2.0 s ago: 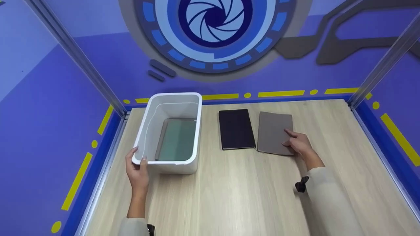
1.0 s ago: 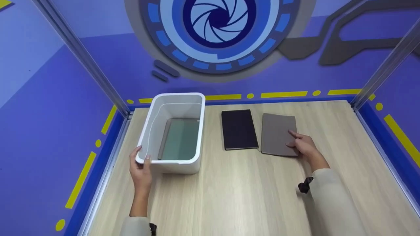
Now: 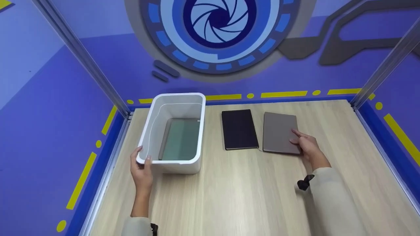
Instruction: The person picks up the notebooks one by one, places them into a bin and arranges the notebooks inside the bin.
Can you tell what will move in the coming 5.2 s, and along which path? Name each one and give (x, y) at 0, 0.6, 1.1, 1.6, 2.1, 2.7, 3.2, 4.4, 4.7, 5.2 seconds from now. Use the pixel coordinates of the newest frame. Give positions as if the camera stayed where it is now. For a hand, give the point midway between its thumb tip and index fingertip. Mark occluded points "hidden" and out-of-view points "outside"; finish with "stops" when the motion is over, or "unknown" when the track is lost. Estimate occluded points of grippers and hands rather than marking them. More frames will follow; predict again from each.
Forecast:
gray-brown notebook: (281, 133) (282, 134) (284, 133) (285, 129) (282, 129) (281, 126) (276, 121) (259, 117) (256, 116) (247, 114)
right hand: (293, 136) (295, 137) (299, 137) (300, 134) (296, 133) (295, 130) (292, 127) (276, 120) (273, 120) (264, 117)

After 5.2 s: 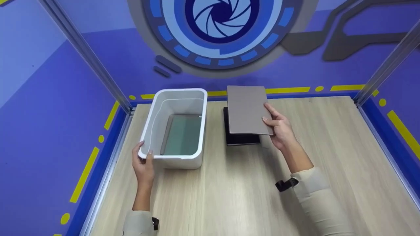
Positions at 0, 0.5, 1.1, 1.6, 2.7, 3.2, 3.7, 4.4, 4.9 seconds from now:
gray-brown notebook: (249, 110) (241, 112) (236, 109) (231, 108) (208, 106) (201, 107) (191, 109) (174, 120) (182, 133)
right hand: (266, 113) (259, 114) (253, 112) (247, 111) (226, 108) (219, 109) (207, 111) (189, 117) (203, 113)

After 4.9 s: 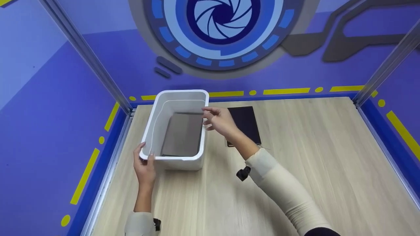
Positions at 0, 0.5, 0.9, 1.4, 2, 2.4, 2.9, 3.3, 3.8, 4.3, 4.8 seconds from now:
right hand: (205, 114) (220, 114) (233, 117) (246, 123) (260, 131) (260, 134) (253, 132) (251, 133) (253, 132) (263, 128) (263, 130)

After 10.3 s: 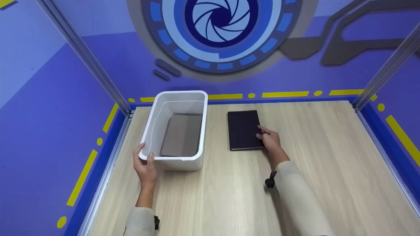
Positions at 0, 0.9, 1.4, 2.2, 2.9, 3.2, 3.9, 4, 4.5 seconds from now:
black notebook: (245, 130) (245, 131) (243, 130) (244, 127) (243, 119) (242, 114) (232, 98) (229, 97) (221, 94)
right hand: (260, 132) (261, 132) (260, 132) (261, 129) (260, 122) (260, 118) (252, 103) (250, 101) (241, 98)

